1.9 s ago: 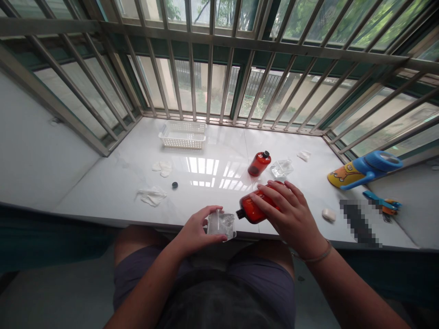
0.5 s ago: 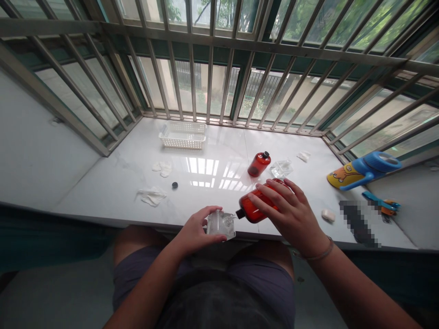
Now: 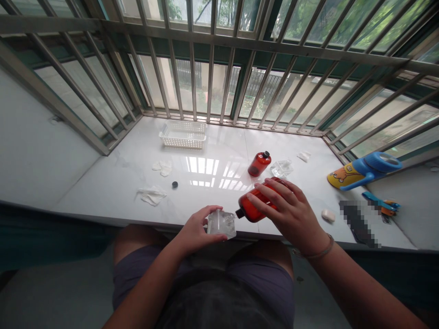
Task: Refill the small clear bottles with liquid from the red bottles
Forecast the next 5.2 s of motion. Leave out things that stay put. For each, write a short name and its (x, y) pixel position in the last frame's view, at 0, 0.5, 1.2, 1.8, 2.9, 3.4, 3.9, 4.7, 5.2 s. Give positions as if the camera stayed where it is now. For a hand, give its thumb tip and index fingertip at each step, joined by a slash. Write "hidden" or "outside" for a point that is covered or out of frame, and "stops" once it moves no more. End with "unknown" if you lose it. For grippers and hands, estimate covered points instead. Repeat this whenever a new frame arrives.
large red bottle: (259, 203) (258, 202) (257, 201) (256, 201) (253, 200) (247, 207) (269, 203) (286, 203) (287, 201)
small clear square bottle: (222, 224) (222, 224) (222, 224) (222, 224) (222, 223) (221, 222) (198, 208) (172, 199) (173, 200)
left hand: (227, 239)/(223, 210) (227, 239)/(223, 210) (228, 239)/(223, 211) (228, 238)/(224, 211) (228, 237)/(223, 211) (226, 236)/(222, 209) (201, 218)/(195, 199) (172, 205)/(165, 190) (160, 177)/(162, 176)
right hand: (267, 201)/(249, 198) (266, 200)/(249, 198) (264, 201)/(247, 199) (263, 202)/(245, 200) (259, 199)/(243, 199) (255, 206)/(242, 196) (258, 208)/(272, 195) (275, 206)/(296, 198) (308, 217)/(339, 205)

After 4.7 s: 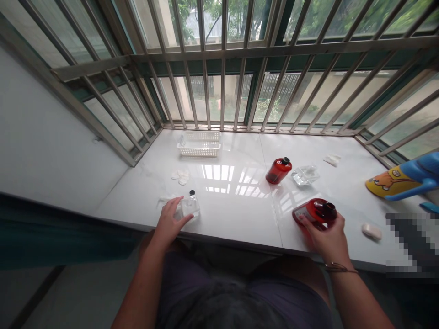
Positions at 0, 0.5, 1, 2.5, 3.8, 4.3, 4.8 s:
small white tissue: (183, 178) (183, 178) (178, 171) (246, 209) (224, 193) (216, 194) (226, 177)
left hand: (191, 214)/(184, 198) (179, 185)/(180, 184) (182, 178)/(182, 175) (164, 210)/(169, 217) (171, 209)/(173, 218) (172, 208)/(172, 220) (172, 208)/(170, 222)
right hand: (300, 217)/(326, 209) (344, 234)/(386, 221) unknown

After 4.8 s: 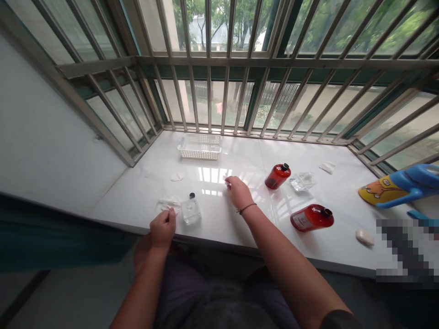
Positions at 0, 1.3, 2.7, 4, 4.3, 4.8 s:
large red bottle: (311, 218) (313, 217) (272, 213) stops
small clear square bottle: (191, 213) (218, 213) (231, 215) stops
black bottle cap: (192, 196) (192, 196) (267, 221) (325, 201) stops
small white tissue: (227, 180) (191, 184) stops
left hand: (172, 210)/(169, 225) (221, 218)/(213, 201) (267, 224)/(259, 212) (270, 224)/(267, 201) (269, 224)/(267, 202) (247, 223)/(245, 204)
right hand: (229, 187)/(224, 182) (301, 218)/(342, 214) (269, 232)/(271, 222) (280, 218)/(288, 212) (275, 219)/(285, 210) (267, 218)/(278, 201)

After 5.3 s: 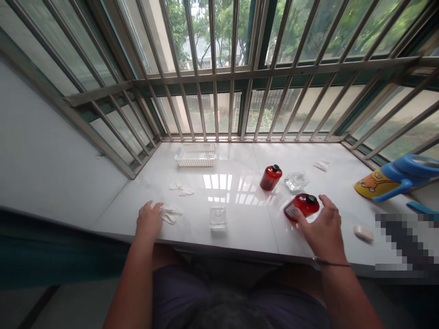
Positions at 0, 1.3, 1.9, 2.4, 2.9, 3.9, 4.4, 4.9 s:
small clear square bottle: (218, 219) (218, 219) (218, 219) (218, 217) (218, 219) (218, 216) (220, 215) (254, 211)
left hand: (156, 213)/(161, 205) (201, 202)/(213, 195) (212, 221)/(224, 216) (221, 222)/(217, 207) (223, 223)/(217, 206) (220, 221)/(217, 204) (221, 220)/(218, 205) (259, 218)/(253, 200)
right hand: (295, 209)/(321, 194) (273, 224)/(290, 208) (249, 231)/(252, 215) (224, 224)/(225, 207) (227, 226)/(230, 208) (221, 221)/(227, 202) (220, 217)/(224, 204) (292, 203)/(304, 188)

